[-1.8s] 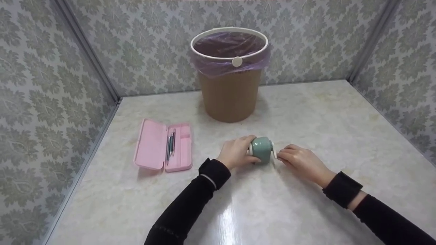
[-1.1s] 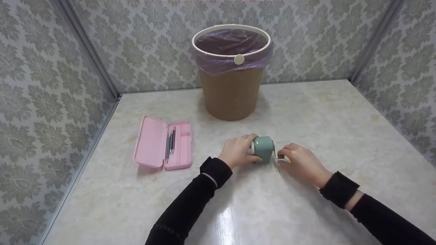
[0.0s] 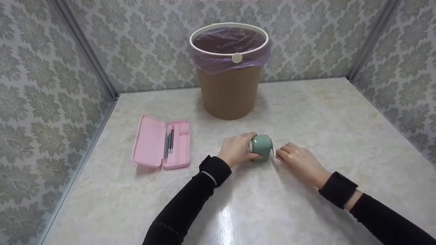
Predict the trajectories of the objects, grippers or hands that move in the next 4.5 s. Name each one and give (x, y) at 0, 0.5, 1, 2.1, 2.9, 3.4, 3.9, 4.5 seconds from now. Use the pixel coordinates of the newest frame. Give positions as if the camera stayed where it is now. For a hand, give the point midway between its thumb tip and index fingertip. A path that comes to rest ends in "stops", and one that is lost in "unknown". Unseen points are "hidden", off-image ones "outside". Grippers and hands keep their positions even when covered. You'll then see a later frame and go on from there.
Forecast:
right hand: (274, 156) (273, 141) (272, 135) (271, 148) (273, 154) (273, 140) (271, 133) (270, 138)

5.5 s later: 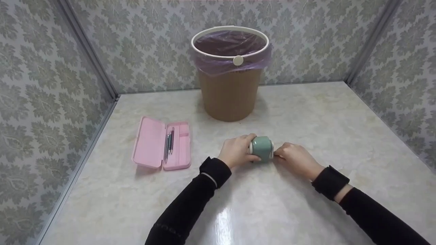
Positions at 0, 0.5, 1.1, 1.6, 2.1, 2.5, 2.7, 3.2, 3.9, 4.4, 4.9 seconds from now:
right hand: (270, 157) (275, 155) (275, 144) (271, 134) (268, 136) (269, 138) (268, 140) (271, 149) (270, 154) (273, 145) (262, 142)

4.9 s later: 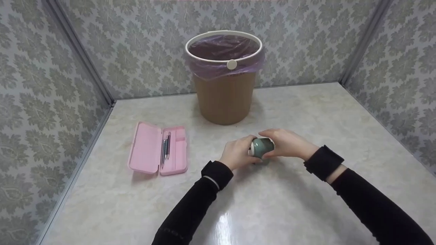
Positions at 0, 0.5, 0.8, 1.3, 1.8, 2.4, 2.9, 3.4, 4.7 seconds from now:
left hand: (254, 150) (256, 149) (253, 148) (242, 147) (240, 148) (240, 148) (239, 149) stops

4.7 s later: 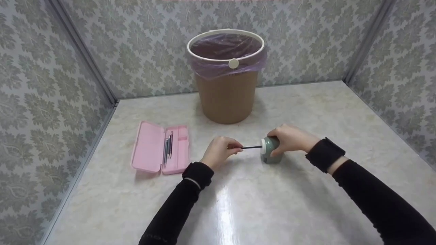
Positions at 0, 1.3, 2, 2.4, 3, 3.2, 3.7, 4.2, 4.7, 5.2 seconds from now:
black pencil: (245, 148) (244, 148) (243, 147) (243, 147) (243, 147) (243, 146) (230, 150) (227, 147) (228, 140) (234, 135)
left hand: (239, 148) (237, 148) (236, 147) (236, 147) (236, 148) (236, 147) (218, 151) (216, 149) (219, 146) (226, 145)

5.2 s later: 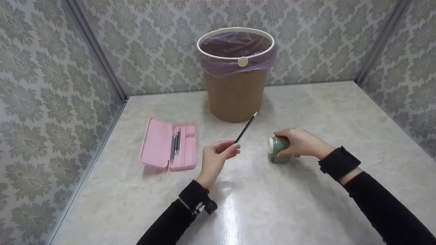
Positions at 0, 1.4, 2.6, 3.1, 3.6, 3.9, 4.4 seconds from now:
black pencil: (242, 133) (259, 127) (252, 152) (247, 153) (243, 154) (241, 155) (240, 150)
left hand: (233, 142) (251, 143) (239, 152) (237, 155) (233, 156) (229, 157) (229, 154)
right hand: (271, 143) (251, 136) (255, 149) (252, 150) (253, 152) (254, 151) (247, 144)

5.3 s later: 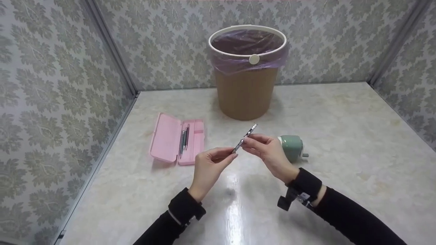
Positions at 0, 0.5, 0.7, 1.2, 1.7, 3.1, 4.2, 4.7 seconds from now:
black pencil: (242, 141) (221, 144) (212, 144) (199, 141) (192, 141) (187, 140) hidden hidden
left hand: (232, 151) (193, 148) (173, 143) (146, 136) (149, 140) (152, 141) stops
right hand: (241, 138) (218, 137) (210, 138) (194, 135) (188, 134) (187, 128) stops

